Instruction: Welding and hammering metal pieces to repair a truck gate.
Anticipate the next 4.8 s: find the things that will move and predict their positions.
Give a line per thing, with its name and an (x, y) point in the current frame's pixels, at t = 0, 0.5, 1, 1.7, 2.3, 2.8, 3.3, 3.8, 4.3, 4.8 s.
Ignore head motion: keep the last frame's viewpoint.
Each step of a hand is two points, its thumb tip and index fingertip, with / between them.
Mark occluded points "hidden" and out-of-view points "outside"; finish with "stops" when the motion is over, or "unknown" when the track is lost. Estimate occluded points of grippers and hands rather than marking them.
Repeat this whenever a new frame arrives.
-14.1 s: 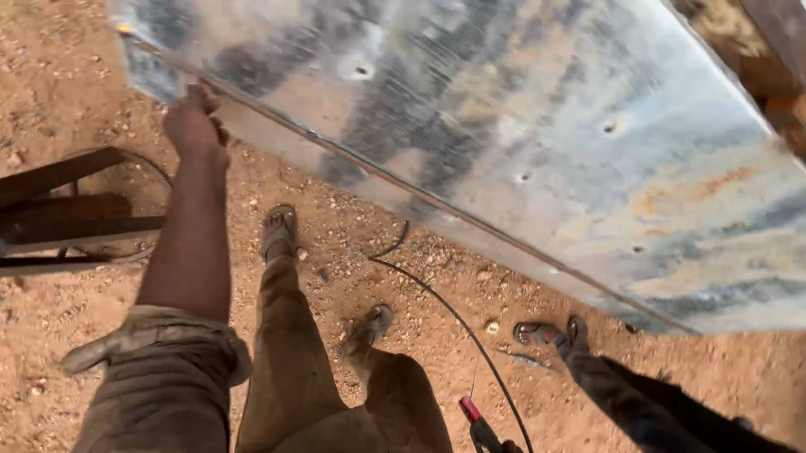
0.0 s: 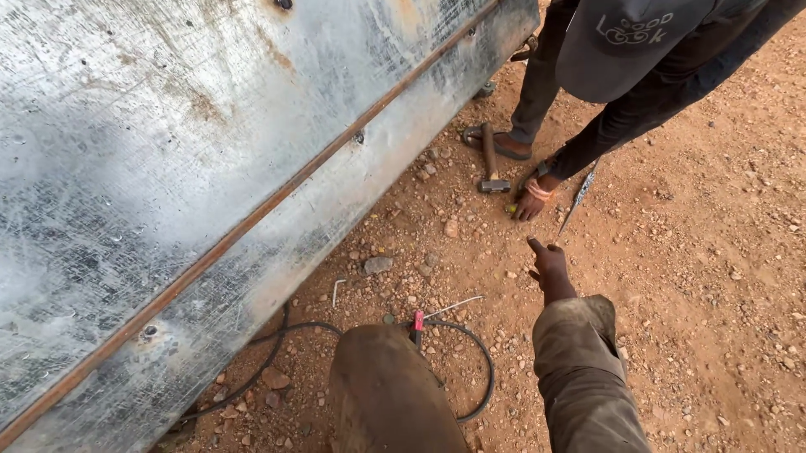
yellow tape measure: (513, 209) (567, 226) (524, 283) (447, 319) (283, 395) (307, 425) (330, 441) (349, 366) (202, 332) outside
right hand: (530, 238)/(547, 245) (556, 228)/(556, 239) (517, 287)/(509, 275) outside outside/(264, 396) (309, 445)/(277, 414) (330, 446)/(316, 434) (343, 366)/(331, 329) (130, 392)/(89, 325) outside

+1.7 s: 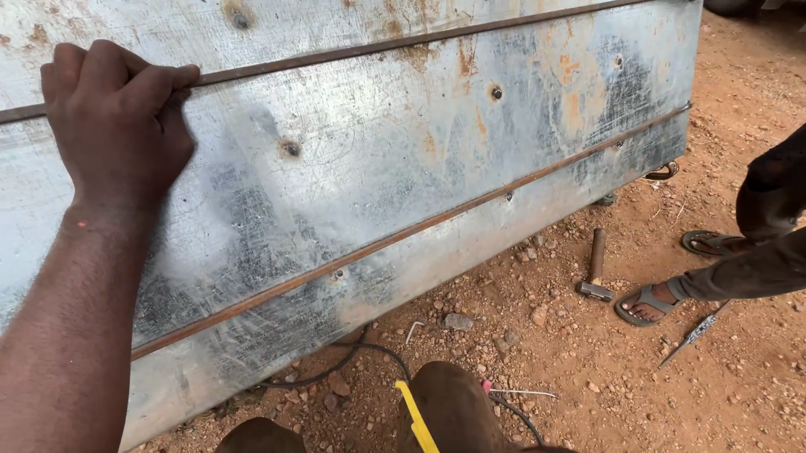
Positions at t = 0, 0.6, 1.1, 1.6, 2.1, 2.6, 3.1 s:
yellow tape measure: (536, 347) (421, 329) (392, 389) (391, 425) (420, 369) (362, 270) (180, 234)
long dark metal rod: (227, 76) hidden hidden hidden (256, 82) (277, 56) (297, 60)
left hand: (161, 89)/(176, 94) (141, 91)/(158, 106) unknown
right hand: outside/(452, 443) (418, 370)/(430, 310) (400, 398)/(374, 368) (394, 425)/(382, 412) (421, 363)/(418, 328) (337, 278)/(327, 225) (52, 289)/(46, 179)

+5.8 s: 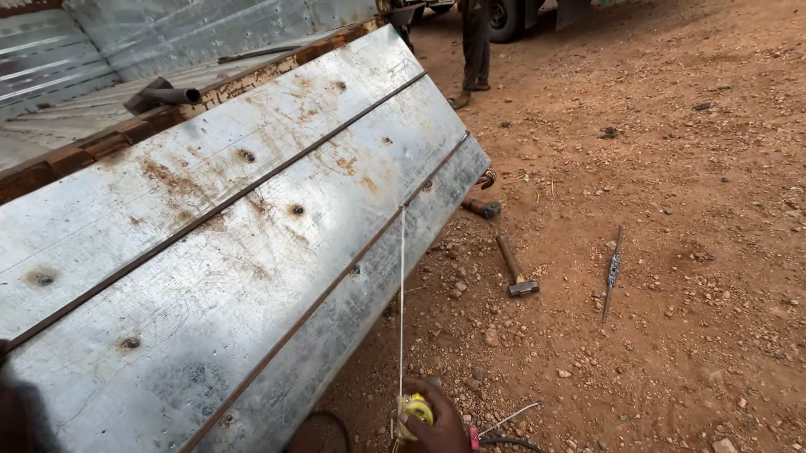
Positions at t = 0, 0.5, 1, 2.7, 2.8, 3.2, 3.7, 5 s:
yellow tape measure: (414, 414) (324, 184) (325, 165) hidden hidden (266, 279) (191, 195) hidden
long dark metal rod: hidden (106, 297) (118, 295) (70, 311) (68, 316) (51, 312) outside outside
right hand: (406, 418)/(408, 384) (330, 156)/(326, 160) (330, 137)/(327, 141) unknown

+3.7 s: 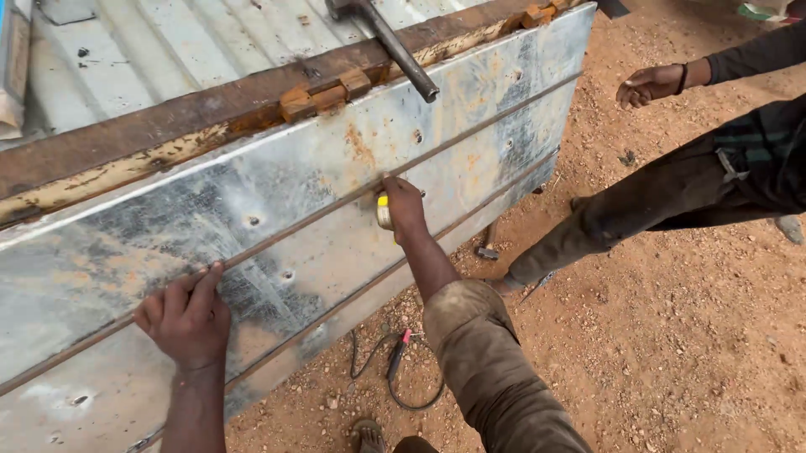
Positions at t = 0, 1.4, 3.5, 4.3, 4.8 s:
yellow tape measure: (385, 210) hidden hidden outside hidden
long dark metal rod: (283, 234) (212, 338) (302, 220) (254, 244) (307, 225)
left hand: (205, 281)/(218, 270) (0, 390)/(8, 402) (15, 366)/(23, 368) outside (26, 363)/(31, 366)

